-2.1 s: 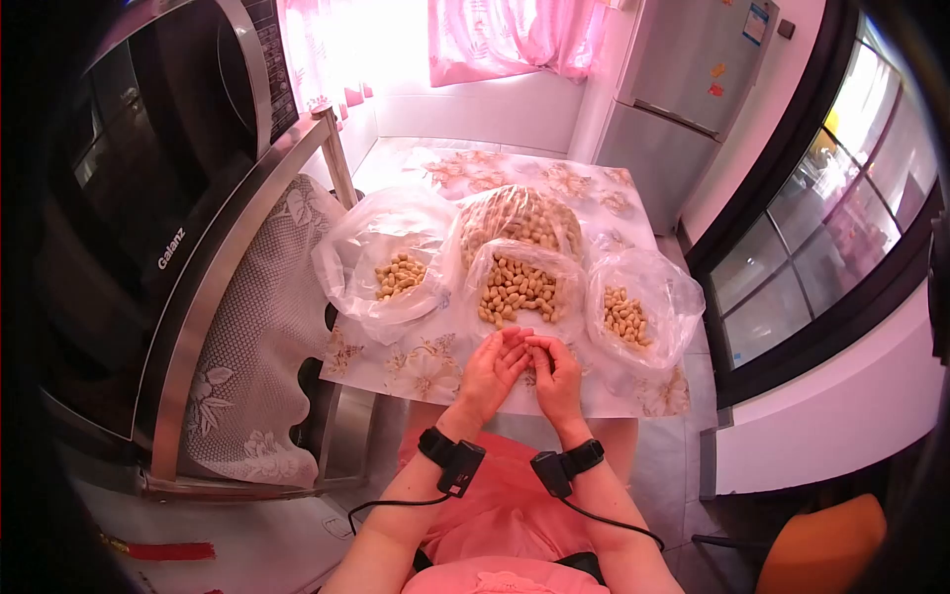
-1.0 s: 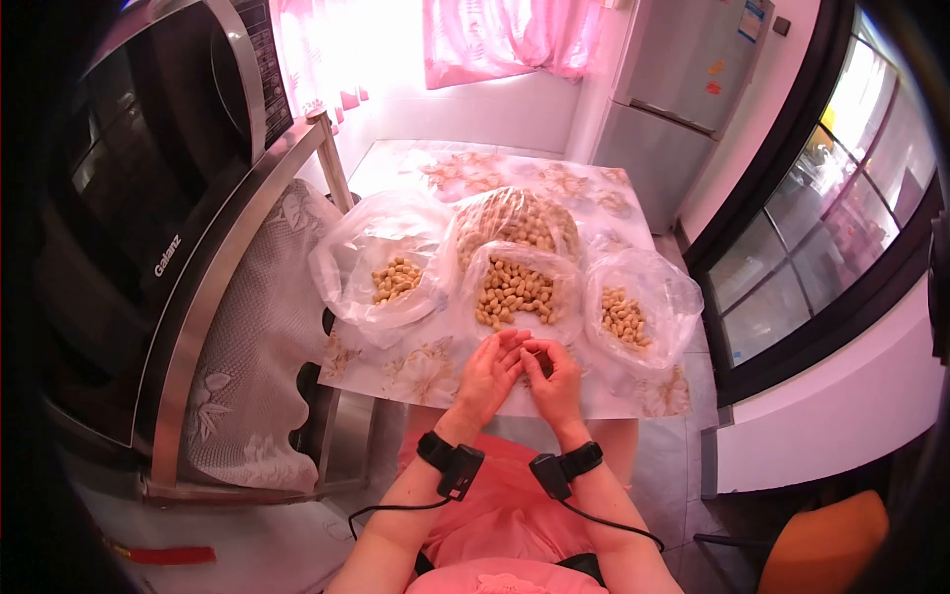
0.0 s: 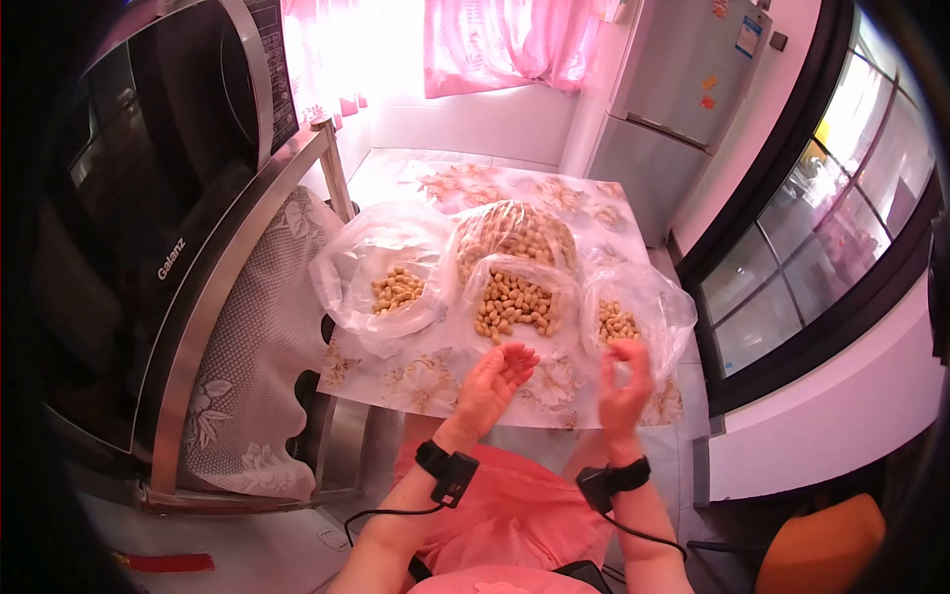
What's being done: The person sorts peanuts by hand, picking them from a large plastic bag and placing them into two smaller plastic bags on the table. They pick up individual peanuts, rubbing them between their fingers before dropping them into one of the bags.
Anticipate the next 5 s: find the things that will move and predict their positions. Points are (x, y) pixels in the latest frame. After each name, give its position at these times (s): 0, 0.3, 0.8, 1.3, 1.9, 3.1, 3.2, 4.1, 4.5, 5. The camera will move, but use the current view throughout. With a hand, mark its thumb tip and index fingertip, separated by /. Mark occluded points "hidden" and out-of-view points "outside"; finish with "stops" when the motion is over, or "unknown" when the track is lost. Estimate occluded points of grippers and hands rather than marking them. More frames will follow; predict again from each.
small handful of peanuts: hidden hidden (502, 334) (521, 339) (523, 343) (520, 339) (520, 338) (503, 347) stops
left hand: (497, 351)/(518, 346) (455, 330)/(476, 323) (444, 332)/(468, 321) (448, 329)/(477, 322) (444, 328)/(475, 321) (452, 330)/(488, 321) (451, 330)/(488, 321) (461, 330)/(503, 330) stops
right hand: (605, 356)/(612, 348) (518, 356)/(522, 333) (493, 338)/(498, 321) (509, 342)/(519, 328) (510, 341)/(520, 330) (512, 344)/(519, 334) (515, 340)/(522, 331) (505, 350)/(524, 335) (504, 352)/(523, 334) (514, 342)/(522, 327)

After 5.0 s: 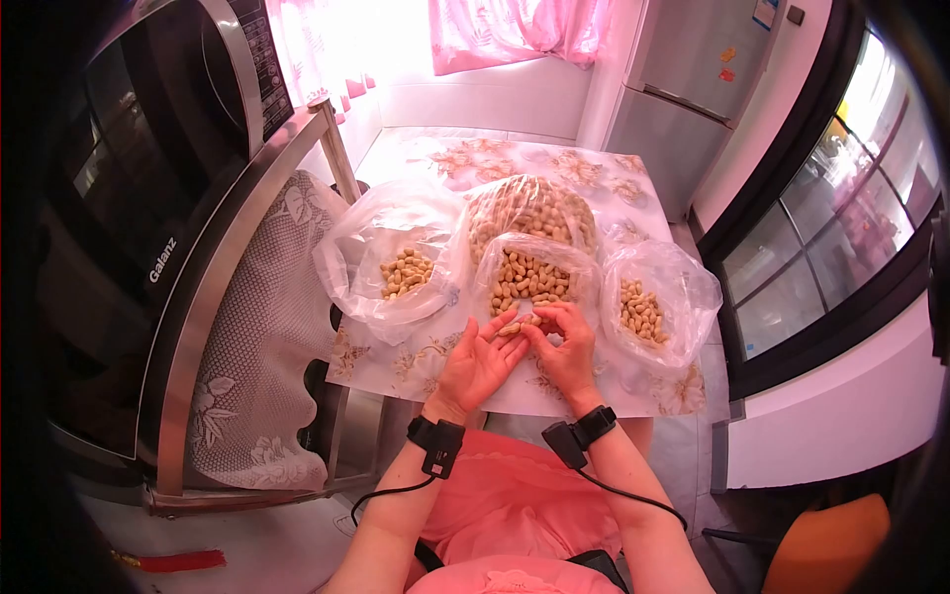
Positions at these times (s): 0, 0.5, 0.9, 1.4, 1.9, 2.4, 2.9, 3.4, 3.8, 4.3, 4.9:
small handful of peanuts: (512, 327) (512, 329) (506, 337) (515, 347) (500, 341) (477, 345) (489, 355) (508, 358) stops
left hand: (470, 315)/(514, 311) (470, 315)/(515, 311) (477, 318)/(514, 312) (511, 333)/(521, 326) (487, 327)/(498, 331) (467, 321)/(480, 331) (485, 321)/(501, 321) (517, 327)/(524, 334) (521, 335)/(523, 331) (523, 336)/(528, 334) (519, 330)/(530, 340)
right hand: (530, 327)/(538, 311) (534, 323)/(537, 312) (530, 325)/(536, 317) (526, 330)/(526, 323) (537, 334)/(535, 330) (512, 367)/(522, 355) (530, 341)/(536, 336) stops

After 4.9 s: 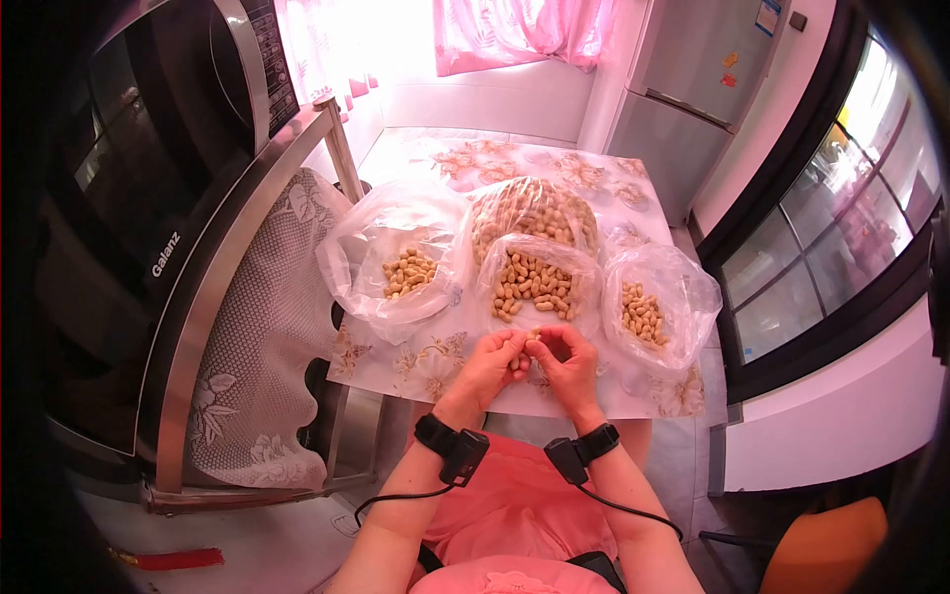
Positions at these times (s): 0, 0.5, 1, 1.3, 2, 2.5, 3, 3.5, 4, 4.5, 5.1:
peanut in shell: (533, 337) (539, 336) (545, 336) (623, 322) hidden hidden hidden hidden hidden hidden hidden
left hand: (522, 331)/(532, 341) (517, 327)/(528, 337) (502, 321)/(523, 328) (494, 316)/(524, 326) (490, 317)/(528, 324) (524, 337)/(533, 329) (519, 332)/(529, 332) stops
right hand: (530, 341)/(538, 338) (534, 341)/(539, 338) (538, 342)/(548, 338) (619, 327)/(630, 322) (519, 357)/(523, 340) (536, 344)/(542, 338) (533, 346)/(537, 341) (530, 348)/(531, 345) stops

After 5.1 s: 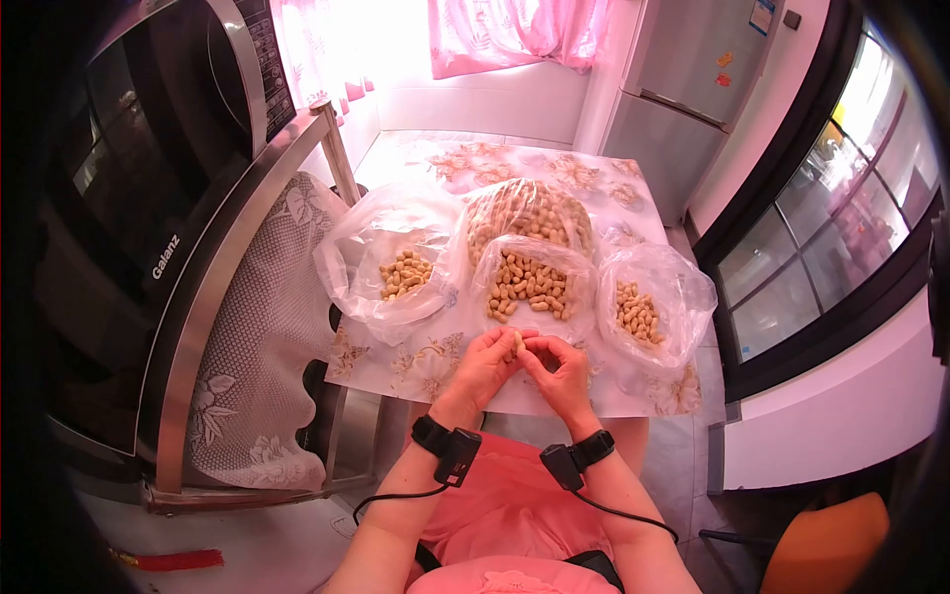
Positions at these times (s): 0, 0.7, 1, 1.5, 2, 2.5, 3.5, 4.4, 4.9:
peanut in shell: (518, 340) (524, 344) (518, 346) (515, 346) (522, 347) (638, 318) hidden hidden hidden
left hand: (511, 330)/(528, 332) (518, 333)/(531, 332) (515, 332)/(532, 333) (511, 330)/(530, 331) (504, 326)/(523, 328) (494, 321)/(521, 327) (511, 333)/(525, 327) (503, 325)/(523, 325) (521, 336)/(529, 333)
right hand: (522, 350)/(524, 346) (522, 349)/(530, 348) (518, 355)/(529, 349) (515, 358)/(525, 348) (522, 358)/(528, 347) (636, 325)/(649, 316) (527, 343)/(531, 338) (518, 356)/(523, 345) (525, 350)/(532, 344)

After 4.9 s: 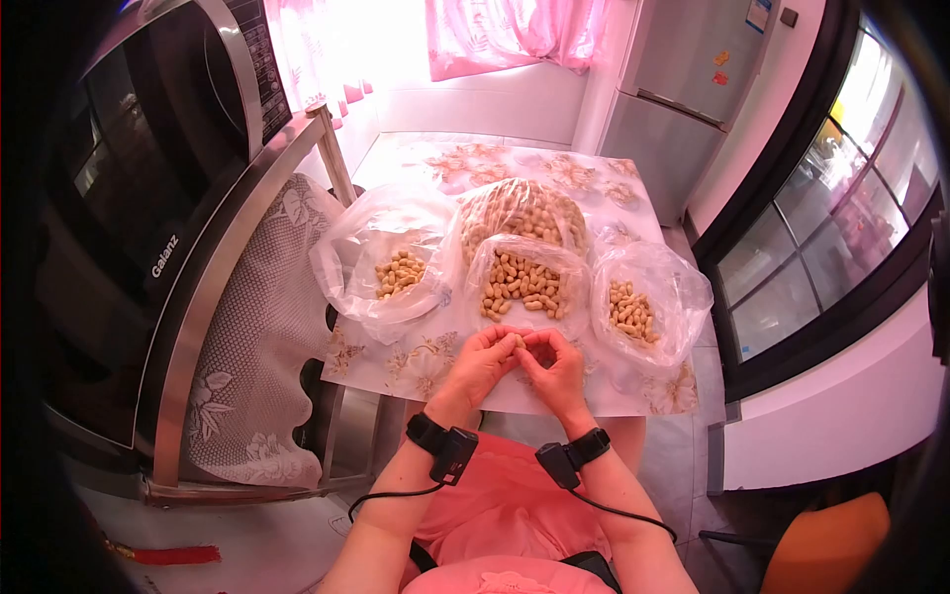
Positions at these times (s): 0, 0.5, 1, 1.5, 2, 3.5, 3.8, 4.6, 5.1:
peanut in shell: (518, 342) (518, 341) (517, 340) (519, 337) (518, 336) (515, 340) (513, 347) (631, 312) hidden
left hand: (514, 335)/(522, 331) (512, 332)/(521, 333) (511, 333)/(519, 331) (512, 330)/(519, 328) (512, 332)/(522, 328) (513, 334)/(520, 330) (490, 320)/(514, 325) (481, 314)/(514, 321) (477, 317)/(516, 321)
right hand: (517, 349)/(525, 342) (519, 349)/(523, 341) (518, 349)/(521, 340) (520, 345)/(521, 338) (522, 344)/(521, 340) (517, 349)/(518, 342) (513, 353)/(518, 347) (627, 317)/(639, 309) (496, 355)/(503, 345)

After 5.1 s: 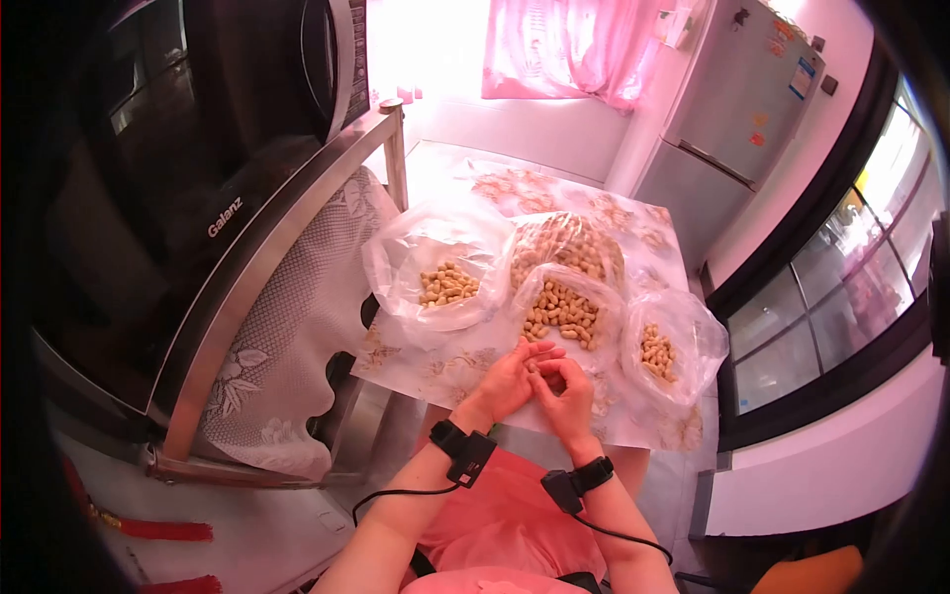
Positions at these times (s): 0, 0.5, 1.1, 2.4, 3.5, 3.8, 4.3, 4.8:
peanut in shell: (531, 365) (551, 364) (552, 367) (544, 367) hidden hidden hidden hidden
left hand: (519, 337)/(554, 346) (549, 360)/(561, 357) (549, 358)/(561, 356) (547, 370)/(555, 349) (443, 262)/(458, 253) (539, 349)/(546, 334) (544, 349)/(549, 320) (563, 349)/(565, 327)
right hand: (533, 375)/(541, 367) (556, 370)/(562, 365) (552, 374)/(560, 364) (549, 374)/(553, 361) (567, 372)/(567, 361) stops

